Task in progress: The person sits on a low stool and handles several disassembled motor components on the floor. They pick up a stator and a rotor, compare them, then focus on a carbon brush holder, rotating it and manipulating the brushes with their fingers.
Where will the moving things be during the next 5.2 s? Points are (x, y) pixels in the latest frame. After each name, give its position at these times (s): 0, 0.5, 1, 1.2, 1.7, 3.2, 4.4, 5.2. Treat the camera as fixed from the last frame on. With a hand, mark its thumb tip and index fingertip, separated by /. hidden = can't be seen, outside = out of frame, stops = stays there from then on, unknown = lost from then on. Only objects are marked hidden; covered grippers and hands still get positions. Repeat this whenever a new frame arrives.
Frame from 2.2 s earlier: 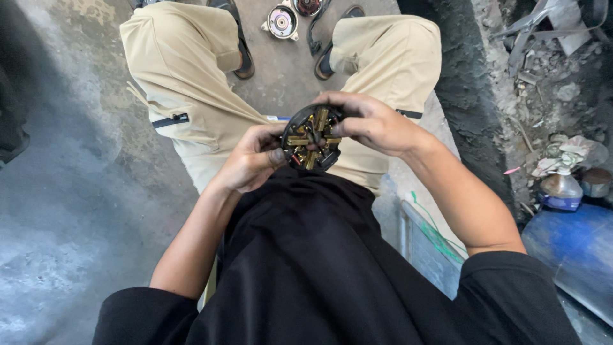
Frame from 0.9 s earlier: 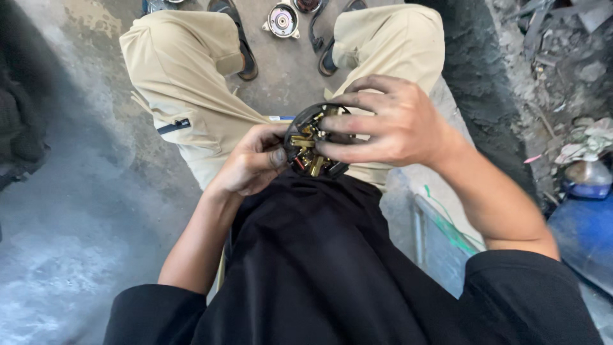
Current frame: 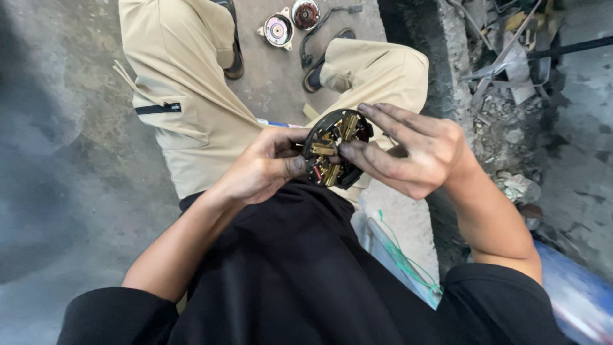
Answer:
round black carbon brush holder with brass guides: (336, 148) (339, 152) (342, 149) (342, 149) (344, 147) (321, 145) (325, 151) (322, 146)
left hand: (308, 164)/(330, 139) (310, 173)/(330, 145) (312, 163)/(334, 140) (316, 165)/(338, 141) (322, 166)/(338, 140) (295, 154)/(316, 134) (299, 168)/(317, 140) (295, 148)/(317, 139)
right hand: (353, 146)/(351, 142) (363, 143)/(348, 142) (365, 143)/(346, 133) (369, 142)/(350, 132) (375, 155)/(356, 137) (339, 154)/(329, 136) (329, 157)/(322, 112) (328, 146)/(315, 121)

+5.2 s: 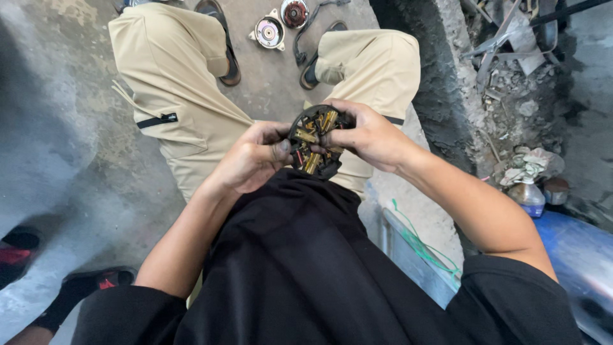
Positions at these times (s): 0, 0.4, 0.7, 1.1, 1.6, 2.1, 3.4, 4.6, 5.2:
left hand: (291, 146)/(313, 135) (287, 142)/(313, 132) (286, 143)/(310, 130) (290, 145)/(311, 131) (302, 162)/(314, 137) (297, 153)/(314, 127) (280, 154)/(301, 131) (293, 161)/(313, 133) (294, 162)/(317, 134)
right hand: (324, 140)/(309, 117) (320, 139)/(306, 112) (322, 140)/(306, 102) (327, 140)/(303, 106) (330, 144)/(317, 112) (331, 127)/(323, 113) (321, 148)/(308, 101) (330, 147)/(335, 125) (335, 148)/(332, 105)

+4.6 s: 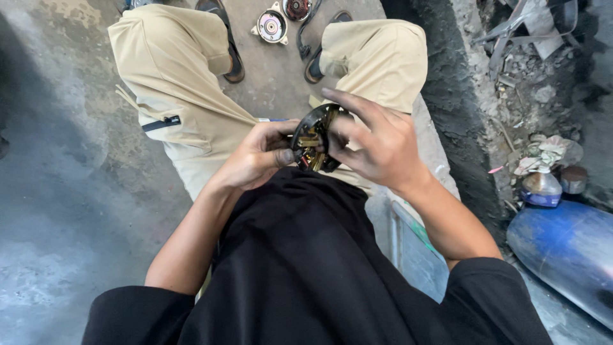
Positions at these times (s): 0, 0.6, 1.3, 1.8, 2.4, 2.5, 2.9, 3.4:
right hand: (333, 142)/(337, 120) (339, 143)/(334, 100) (337, 131)/(327, 90) (333, 142)/(318, 103) (323, 148)/(310, 96) (322, 148)/(311, 98) (332, 149)/(317, 97) (331, 155)/(313, 105)

